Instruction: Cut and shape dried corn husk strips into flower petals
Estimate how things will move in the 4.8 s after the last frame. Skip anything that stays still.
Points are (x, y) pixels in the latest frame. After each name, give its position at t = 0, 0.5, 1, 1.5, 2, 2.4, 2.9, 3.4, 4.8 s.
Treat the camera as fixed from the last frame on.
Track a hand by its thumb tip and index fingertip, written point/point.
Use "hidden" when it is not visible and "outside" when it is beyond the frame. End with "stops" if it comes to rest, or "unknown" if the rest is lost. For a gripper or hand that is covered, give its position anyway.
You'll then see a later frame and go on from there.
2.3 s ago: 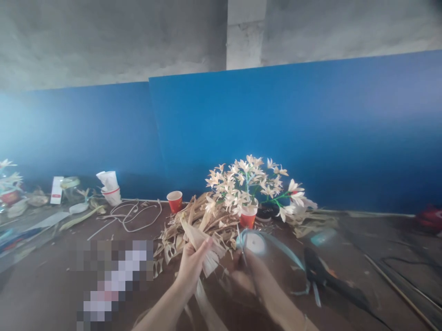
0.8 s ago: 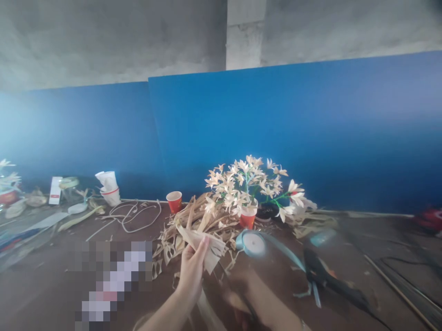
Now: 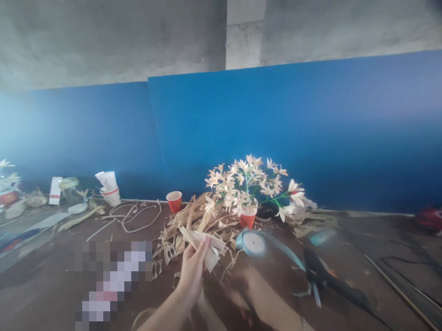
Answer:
scissors: (240, 296) (245, 262) (245, 263) (249, 258) (249, 261) (252, 259) (250, 259) (231, 267) (230, 268)
wide dried corn husk: (203, 244) (208, 245) (209, 244) (194, 239) stops
small corn husk petal piece: hidden hidden hidden (232, 268) (231, 266) (234, 265) (232, 262) (219, 250) (217, 248)
left hand: (209, 238)/(209, 242) (211, 240)/(213, 240) (215, 241)/(216, 244) (214, 245)/(215, 243) (231, 268)/(229, 268) (237, 265)/(231, 269) (231, 258)/(226, 262) (223, 249)/(216, 254) (222, 248)/(217, 255)
right hand: (225, 296)/(227, 293) (229, 275)/(233, 267) (229, 265)/(234, 265) (235, 264)/(237, 256) (235, 263)/(237, 256) (239, 262)/(240, 254) (236, 264)/(237, 255) (222, 285)/(221, 281) (221, 279)/(224, 287)

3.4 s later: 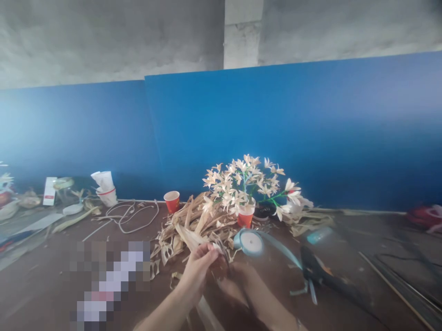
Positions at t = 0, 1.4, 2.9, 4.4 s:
small corn husk petal piece: (217, 249) (215, 247) (220, 259) (224, 275)
left hand: (220, 249)/(214, 254) (220, 248)/(214, 254) (219, 266)/(219, 263) (215, 275)/(223, 279)
right hand: (219, 285)/(219, 280) (218, 279)/(222, 287) (253, 272)/(252, 269) (253, 285)/(251, 275)

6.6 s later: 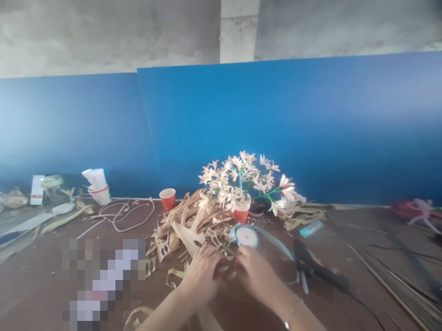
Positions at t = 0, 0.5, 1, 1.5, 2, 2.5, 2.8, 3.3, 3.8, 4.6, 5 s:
left hand: (217, 273)/(227, 266) (217, 280)/(228, 276) (220, 271)/(225, 271) (220, 265)/(222, 273) (214, 256)/(216, 266) (218, 262)/(219, 269) (213, 258)/(215, 265) (216, 267)/(220, 269) (218, 263)/(225, 264) (218, 262)/(224, 255) (220, 256)/(221, 260)
right hand: (240, 267)/(239, 275) (236, 268)/(237, 278) (233, 268)/(233, 274) (234, 264)/(233, 269) (241, 259)/(239, 263) (233, 262)/(231, 268) (238, 258)/(236, 263) (242, 258)/(236, 260) (234, 258)/(232, 264) (232, 253)/(235, 263) (229, 257)/(229, 261)

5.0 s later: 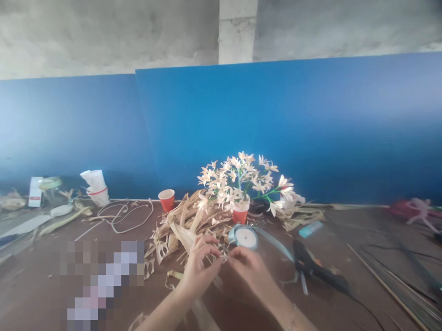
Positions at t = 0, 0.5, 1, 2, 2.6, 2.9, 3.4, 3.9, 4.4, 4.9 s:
left hand: (219, 258)/(220, 261) (221, 261)/(223, 267) (217, 263)/(221, 269) (219, 262)/(222, 270) (211, 276)/(218, 276) (211, 270)/(218, 271) (220, 262)/(223, 266) (218, 266)/(224, 267) (217, 267)/(222, 271) (209, 257)/(214, 258)
right hand: (228, 259)/(228, 262) (228, 262)/(231, 267) (232, 264)/(232, 269) (231, 263)/(230, 270) (238, 261)/(233, 268) (230, 268)/(225, 269) (229, 257)/(228, 268) (230, 265)/(232, 272) (232, 265)/(231, 272) (235, 258)/(235, 266)

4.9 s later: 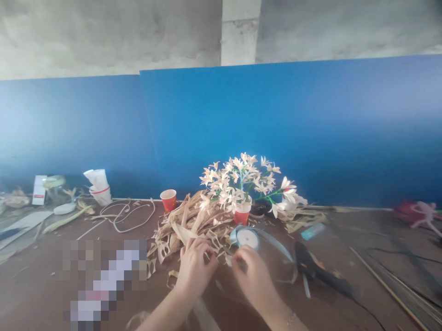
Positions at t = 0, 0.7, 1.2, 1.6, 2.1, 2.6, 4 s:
scissors: (230, 252) (230, 252) (230, 252) (232, 255) (236, 258) (239, 261) (225, 259)
small corn husk petal piece: (227, 259) (227, 258) (227, 250) (228, 254) (226, 258) (221, 252) (210, 241)
left hand: (210, 258)/(215, 259) (222, 263)/(226, 269) (216, 250)/(218, 255) (222, 252)/(222, 259) (228, 258)/(224, 263) (222, 248)/(218, 258) (212, 240)/(211, 245)
right hand: (236, 259)/(236, 267) (234, 264)/(233, 270) (240, 255)/(235, 249) (237, 258)/(233, 261) (233, 260)/(232, 265) (251, 264)/(249, 266) (221, 274)/(220, 267)

